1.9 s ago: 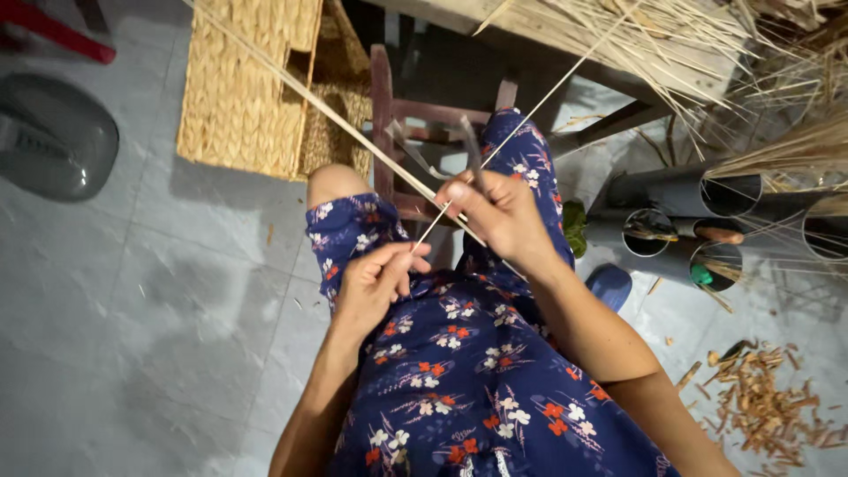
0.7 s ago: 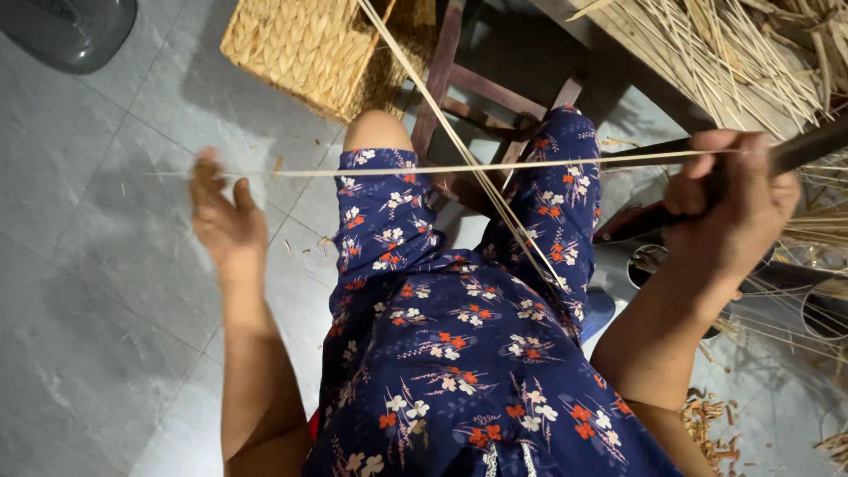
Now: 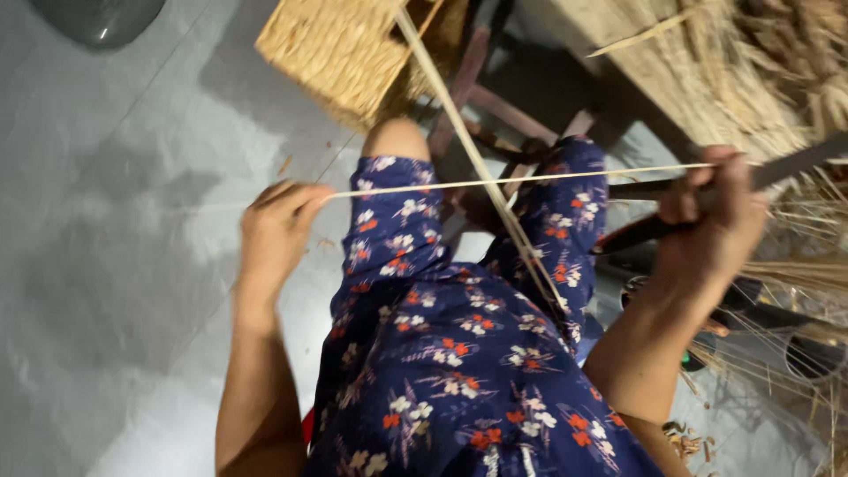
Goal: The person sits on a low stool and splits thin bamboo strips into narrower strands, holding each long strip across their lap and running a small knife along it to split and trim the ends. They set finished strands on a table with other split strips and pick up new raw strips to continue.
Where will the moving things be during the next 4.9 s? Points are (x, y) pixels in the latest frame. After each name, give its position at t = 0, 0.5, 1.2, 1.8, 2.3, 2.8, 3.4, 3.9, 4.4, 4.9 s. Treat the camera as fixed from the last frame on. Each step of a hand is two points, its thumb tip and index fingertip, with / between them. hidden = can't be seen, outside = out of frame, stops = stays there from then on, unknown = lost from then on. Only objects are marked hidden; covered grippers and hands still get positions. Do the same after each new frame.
knife with black and red handle: (726, 191) (799, 210) (555, 225) (571, 194) (744, 84) hidden hidden (777, 99) stops
yellow-handled scissors: (654, 301) (654, 301) (654, 301) (654, 301) (654, 301) (654, 301) (654, 301) (662, 318) (598, 263) (501, 181)
thin bamboo strip: (450, 186) (455, 202) (443, 237) (449, 220) (393, 214) (395, 258) (437, 253) (391, 270) (342, 288) (339, 292)
left hand: (325, 199)/(325, 193) (170, 225)/(170, 218) (498, 204)/(518, 160) (483, 186)/(491, 173) (406, 219)/(409, 209) (409, 238)/(413, 228) (451, 238)/(456, 230) (464, 244)/(468, 235) (503, 216)/(509, 209) (490, 191)/(501, 194)
right hand: (752, 162)/(717, 163) (774, 178)/(745, 172) (498, 211)/(491, 210) (528, 198)/(522, 178) (714, 90)/(731, 66) (670, 149)/(685, 133) (676, 311)/(669, 305) (682, 303)/(672, 309) (709, 293)/(713, 288) (541, 266)/(527, 252)

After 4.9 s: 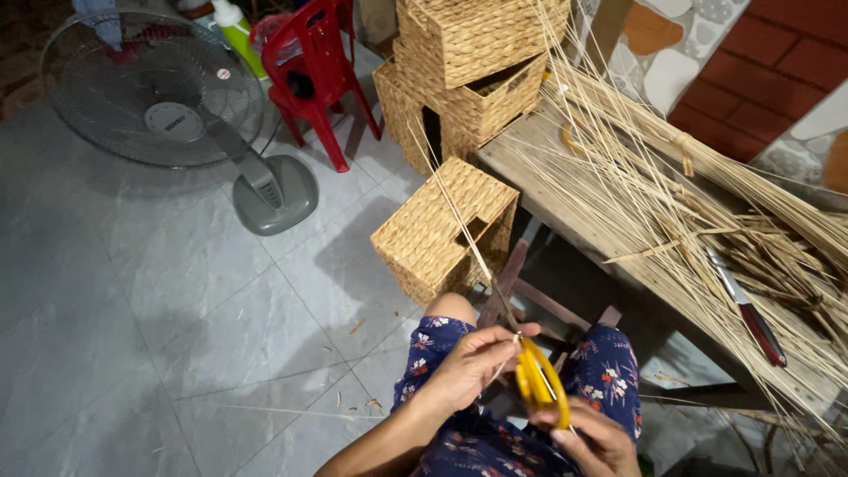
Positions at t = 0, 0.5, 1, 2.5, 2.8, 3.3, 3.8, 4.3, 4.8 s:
yellow-handled scissors: (526, 351) (540, 378) (607, 426) (595, 436) outside outside outside outside outside
thin bamboo strip: (378, 417) (377, 409) (408, 378) (424, 381) (483, 369) (478, 370) (475, 368) (485, 376) (417, 407)
left hand: (511, 347)/(521, 351) (538, 363)/(546, 364) (528, 348)/(536, 342) (535, 362)/(540, 359) (493, 367)/(498, 361) (476, 371)/(480, 364) (471, 370)/(477, 363) (480, 379)/(486, 372) (498, 390)/(503, 385)
right hand: (564, 435)/(550, 418) (555, 411)/(538, 361) (571, 456)/(590, 389) (559, 449)/(588, 413) (660, 471)/(670, 472) outside outside outside (727, 470)/outside

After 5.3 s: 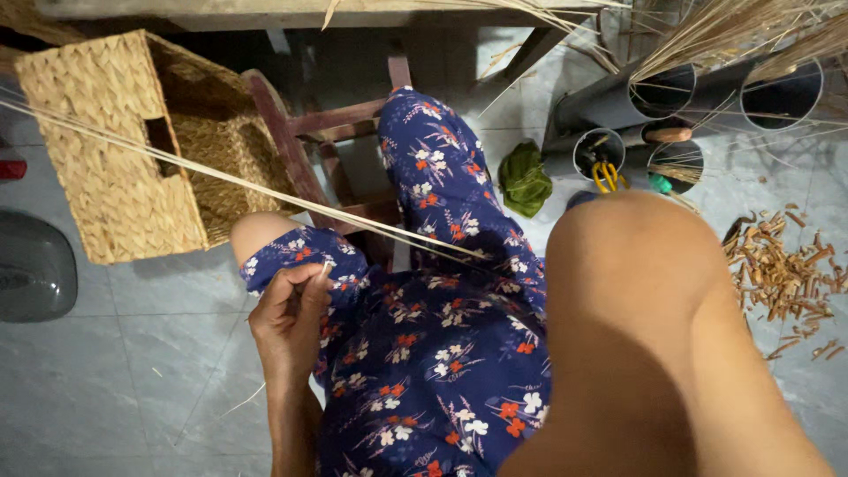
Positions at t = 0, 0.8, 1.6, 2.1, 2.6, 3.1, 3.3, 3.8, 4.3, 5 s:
knife with black and red handle: outside outside outside outside outside (385, 236) (348, 271) (340, 281) (340, 283) (336, 287)
thin bamboo strip: (262, 387) (275, 367) (271, 360) (258, 359) (248, 377) (236, 407) (237, 405) (237, 400) (214, 378) (203, 372)
left hand: (322, 276)/(323, 272) (336, 271)/(336, 265) (326, 264)/(324, 258) (315, 255)/(311, 249) (295, 253)/(287, 245) (312, 273)/(296, 260) (317, 277)/(300, 266) (316, 278)/(301, 270) (310, 277)/(287, 273) (306, 281)/(290, 279)
right hand: (551, 391)/(500, 360) (601, 449)/(538, 423) outside outside outside (411, 238)/(378, 212) (382, 288)/(339, 231) (382, 299)/(333, 241) (379, 303)/(332, 246) (382, 306)/(330, 248)

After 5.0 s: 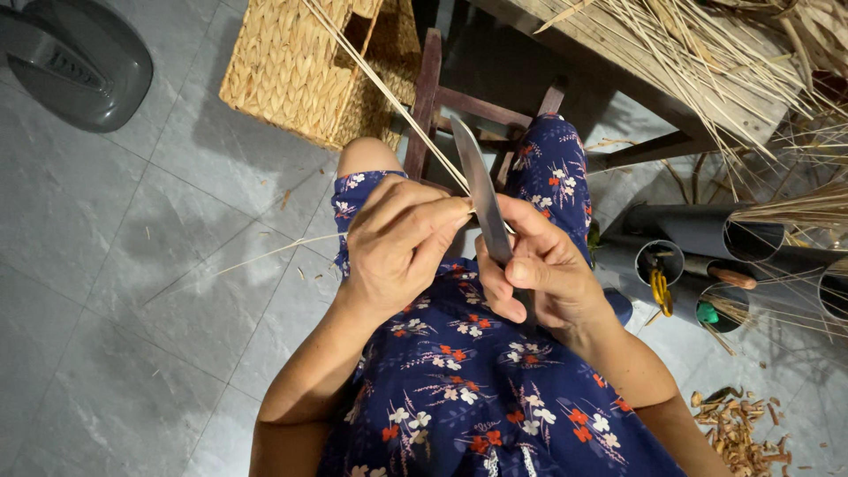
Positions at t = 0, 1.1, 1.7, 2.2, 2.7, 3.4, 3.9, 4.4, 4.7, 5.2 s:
knife with black and red handle: (492, 229) (487, 225) (484, 216) (480, 212) (501, 196) (483, 203) (475, 211) (478, 207) (478, 205) (468, 210)
thin bamboo strip: (334, 236) (336, 252) (336, 270) (445, 204) (450, 194) (458, 191) (450, 191) stops
left hand: (460, 212)/(463, 200) (463, 213)/(463, 205) (454, 205)/(456, 199) (449, 205)/(454, 196) (439, 197)/(448, 198) (450, 199)/(459, 186) (446, 196)/(451, 188) (443, 197)/(452, 188) (442, 193)/(450, 189) (440, 191)/(446, 189)
right hand: (518, 267)/(483, 199) (512, 256)/(478, 195) (513, 235)/(481, 191) (506, 226)/(475, 189) (522, 214)/(490, 175) (503, 219)/(468, 182) (493, 224)/(465, 180) (499, 221)/(470, 176) (500, 224)/(472, 177) (491, 223)/(464, 181)

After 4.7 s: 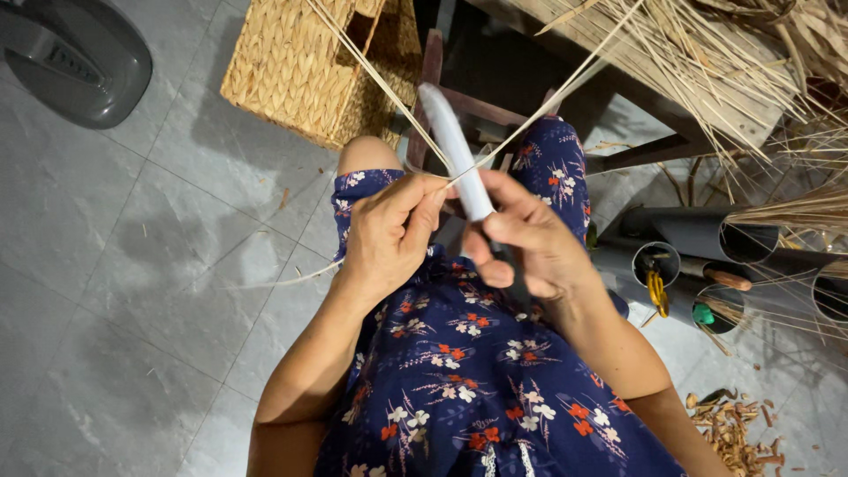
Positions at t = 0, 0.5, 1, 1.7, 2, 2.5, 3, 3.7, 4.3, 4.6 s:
knife with black and red handle: (476, 201) (466, 206) (463, 206) (503, 183) (466, 200) (478, 192) (489, 186) stops
thin bamboo strip: (448, 184) (445, 182) (443, 181) (451, 183) (445, 178) (448, 178) (449, 179) (450, 172) (458, 169) (461, 166)
right hand: (497, 220)/(471, 173) (489, 219)/(462, 178) (478, 216)/(451, 176) (520, 198)/(495, 149) (485, 213)/(459, 173) (497, 209)/(468, 164) (505, 206)/(476, 157) (497, 202)/(468, 158) (508, 203)/(477, 161) (507, 202)/(478, 168)

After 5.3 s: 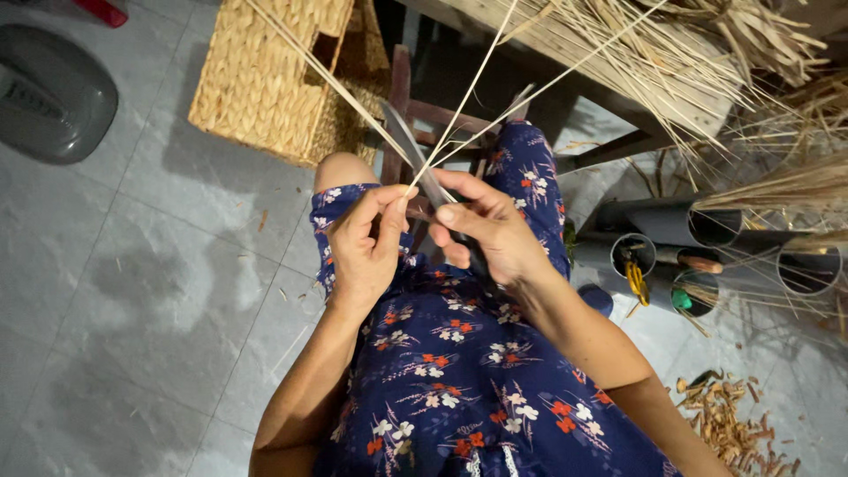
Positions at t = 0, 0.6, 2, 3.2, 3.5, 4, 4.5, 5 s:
knife with black and red handle: (436, 196) (425, 195) (411, 237) (551, 124) (542, 136) (555, 120) (628, 160) (520, 211)
thin bamboo strip: (427, 166) (420, 170) (429, 173) (436, 183) (442, 196) (448, 180) (420, 163) (464, 226)
left hand: (402, 197)/(408, 186) (401, 198)/(405, 188) (412, 188)/(426, 178) (339, 257)/(348, 254) (335, 265)/(345, 260) (334, 254)/(343, 253) (327, 248)/(337, 247) (356, 285)/(366, 284)
right hand: (443, 210)/(425, 178) (424, 202)/(413, 180) (398, 254)/(386, 244) (555, 143)/(567, 68) (543, 143)/(533, 111) (558, 142)/(561, 107) (609, 160)/(625, 133) (512, 220)/(521, 190)

